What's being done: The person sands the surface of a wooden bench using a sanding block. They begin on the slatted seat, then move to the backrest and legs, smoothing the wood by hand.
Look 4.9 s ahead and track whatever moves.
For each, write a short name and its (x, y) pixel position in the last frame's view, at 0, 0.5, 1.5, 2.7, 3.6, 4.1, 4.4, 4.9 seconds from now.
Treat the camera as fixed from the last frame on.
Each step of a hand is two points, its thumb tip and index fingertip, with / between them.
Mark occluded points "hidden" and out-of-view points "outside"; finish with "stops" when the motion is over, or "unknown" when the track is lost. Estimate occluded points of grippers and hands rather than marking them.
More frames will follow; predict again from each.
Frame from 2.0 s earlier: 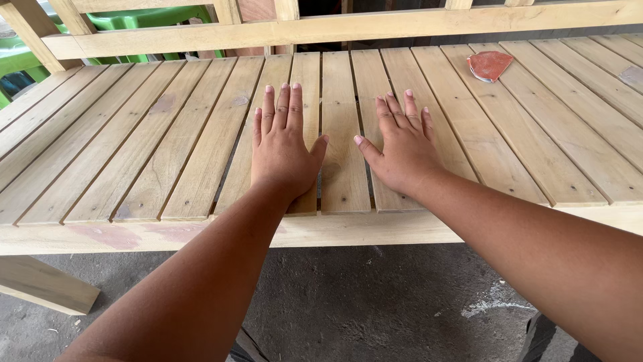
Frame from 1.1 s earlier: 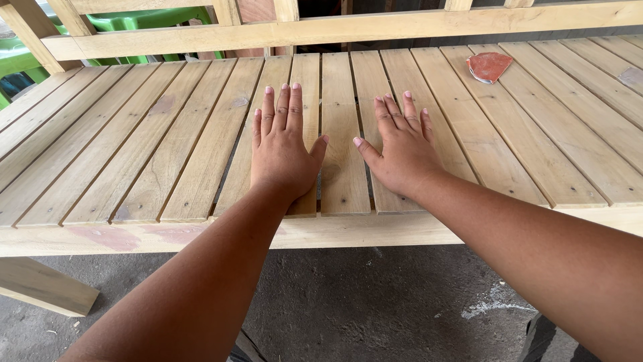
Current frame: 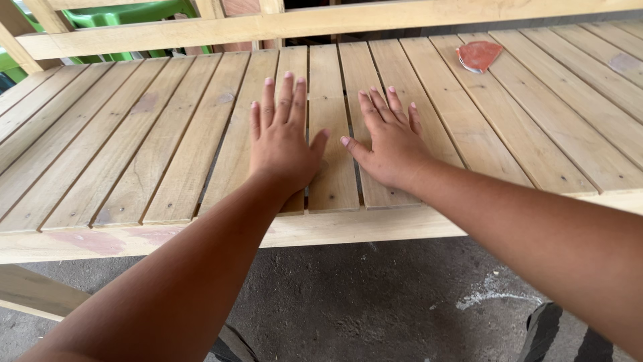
orange-red sandpaper piece: (478, 55) (478, 55) (396, 69) (332, 93) (337, 115) (345, 126) (344, 108) (346, 134)
left hand: (327, 131)/(299, 79) (397, 95)/(385, 63) (380, 114)/(353, 57) (363, 96)/(359, 99) (360, 142)/(374, 120) (366, 166)/(391, 130) (368, 138)/(374, 120) (371, 163)/(395, 138)
right hand: (345, 140)/(364, 93) (422, 101)/(442, 67) (409, 84)/(407, 83) (389, 119)/(386, 97) (383, 89)/(379, 97) (390, 83)/(383, 98) stops

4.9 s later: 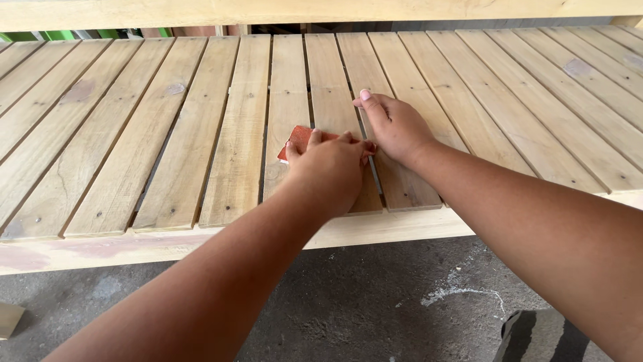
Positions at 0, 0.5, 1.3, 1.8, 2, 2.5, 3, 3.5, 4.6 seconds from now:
orange-red sandpaper piece: (320, 145) (316, 130) (331, 183) (326, 133) (338, 181) (321, 92) (289, 144) (260, 119) (228, 113)
left hand: (343, 176)/(367, 148) (342, 148)/(355, 142) (376, 213)/(392, 194) (369, 149)/(369, 141) (380, 212)/(397, 190) (342, 102)/(344, 101) (322, 156)/(326, 159) (288, 128)/(287, 134) (267, 112)/(259, 120)
right hand: (363, 92)/(356, 106) (374, 87)/(362, 103) (387, 88)/(371, 102) (390, 118)/(385, 101) (389, 118)/(383, 102) (394, 122)/(388, 95) (381, 124)/(373, 103) (327, 138)/(330, 115) (323, 140)/(314, 119)

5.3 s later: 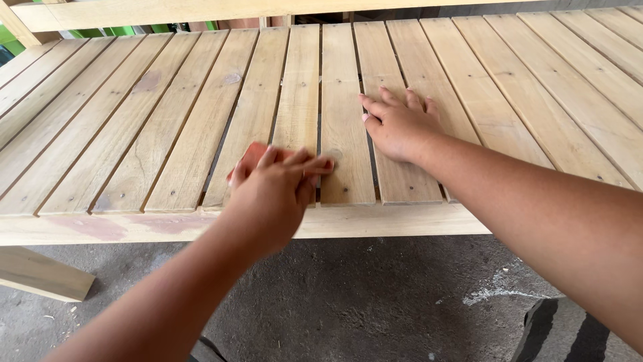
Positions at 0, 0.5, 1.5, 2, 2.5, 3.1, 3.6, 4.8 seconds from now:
orange-red sandpaper piece: (273, 163) (271, 147) (205, 171) (201, 116) (195, 132) (220, 164) (239, 104) (289, 136)
left hand: (317, 179)/(333, 159) (319, 153)/(329, 143) (247, 175)/(260, 163) (234, 111)/(238, 111) (235, 127)/(228, 124) (260, 169)/(272, 152) (276, 98)/(270, 103) (330, 150)/(340, 140)
right hand: (365, 117)/(359, 96) (362, 117)/(358, 96) (336, 123)/(364, 92) (331, 127)/(348, 98) (324, 129)/(343, 99) (329, 125)/(345, 95) (341, 122)/(347, 96) (368, 118)/(362, 98)

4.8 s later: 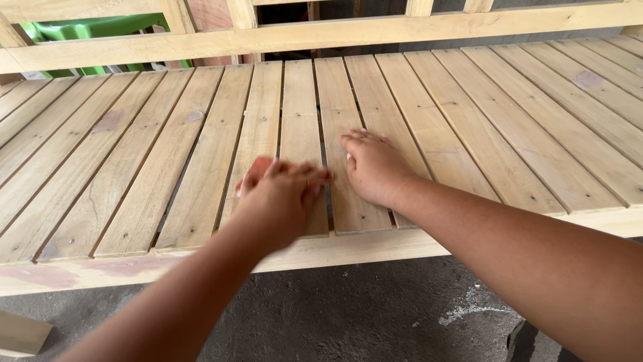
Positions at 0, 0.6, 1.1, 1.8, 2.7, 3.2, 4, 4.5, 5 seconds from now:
orange-red sandpaper piece: (278, 176) (273, 168) (270, 140) (223, 196) outside outside outside outside outside
left hand: (318, 188)/(326, 176) (306, 178)/(316, 165) (304, 140)/(296, 142) (267, 196)/(276, 191) outside outside outside outside outside
right hand: (351, 155)/(343, 136) (348, 154)/(343, 138) (336, 157)/(340, 140) (314, 155)/(317, 134) outside outside outside outside outside

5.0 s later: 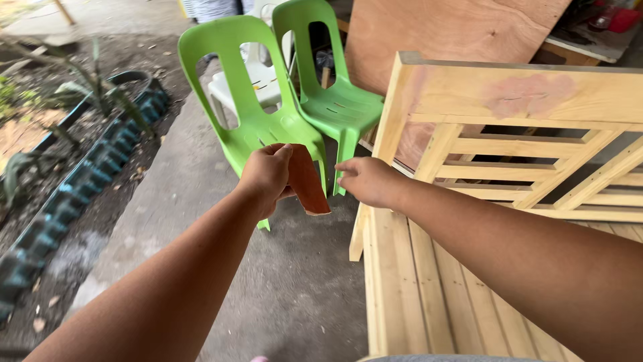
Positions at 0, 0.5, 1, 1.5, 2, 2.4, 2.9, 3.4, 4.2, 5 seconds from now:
orange-red sandpaper piece: (306, 179) (301, 119) (361, 113) (385, 139) (372, 179) (373, 230) (364, 239) (365, 223) (350, 206) (360, 201)
left hand: (287, 144)/(295, 149) (306, 95)/(314, 104) (367, 104)/(375, 116) (387, 156)/(405, 161) (376, 198)/(390, 199) (373, 252)/(383, 254) (364, 262)/(378, 262) (367, 242)/(377, 243) (354, 219)/(366, 222) (367, 215)/(377, 213)
right hand: (341, 180)/(339, 167) (331, 140)/(334, 135) (382, 151)/(392, 151) (372, 212)/(406, 215) (362, 260)/(404, 254) (362, 277)/(381, 270) (358, 303)/(375, 294) (368, 322)/(380, 311) (361, 322)/(373, 324) (358, 321)/(372, 322)

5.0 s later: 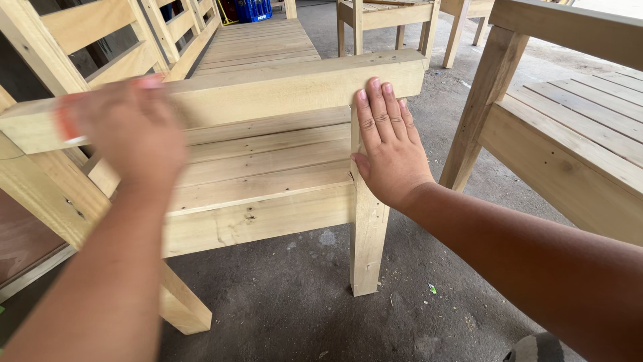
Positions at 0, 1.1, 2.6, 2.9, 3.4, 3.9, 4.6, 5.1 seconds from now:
orange-red sandpaper piece: (103, 109) (165, 80) (137, 77) (265, 60) (333, 55) (362, 54) (324, 58) (335, 65)
left hand: (148, 80)/(150, 86) (201, 74)/(210, 78) (170, 59)/(191, 67) (297, 56)/(292, 61) (364, 52)/(374, 53) (412, 47)/(400, 64) (360, 55)/(374, 56) (384, 71)/(385, 61)
right hand: (355, 154)/(362, 92) (364, 154)/(368, 91) (368, 156)/(370, 93) (361, 169)/(365, 102) (381, 173)/(384, 101) (379, 163)/(407, 94) (371, 158)/(405, 92) (373, 160)/(406, 95)

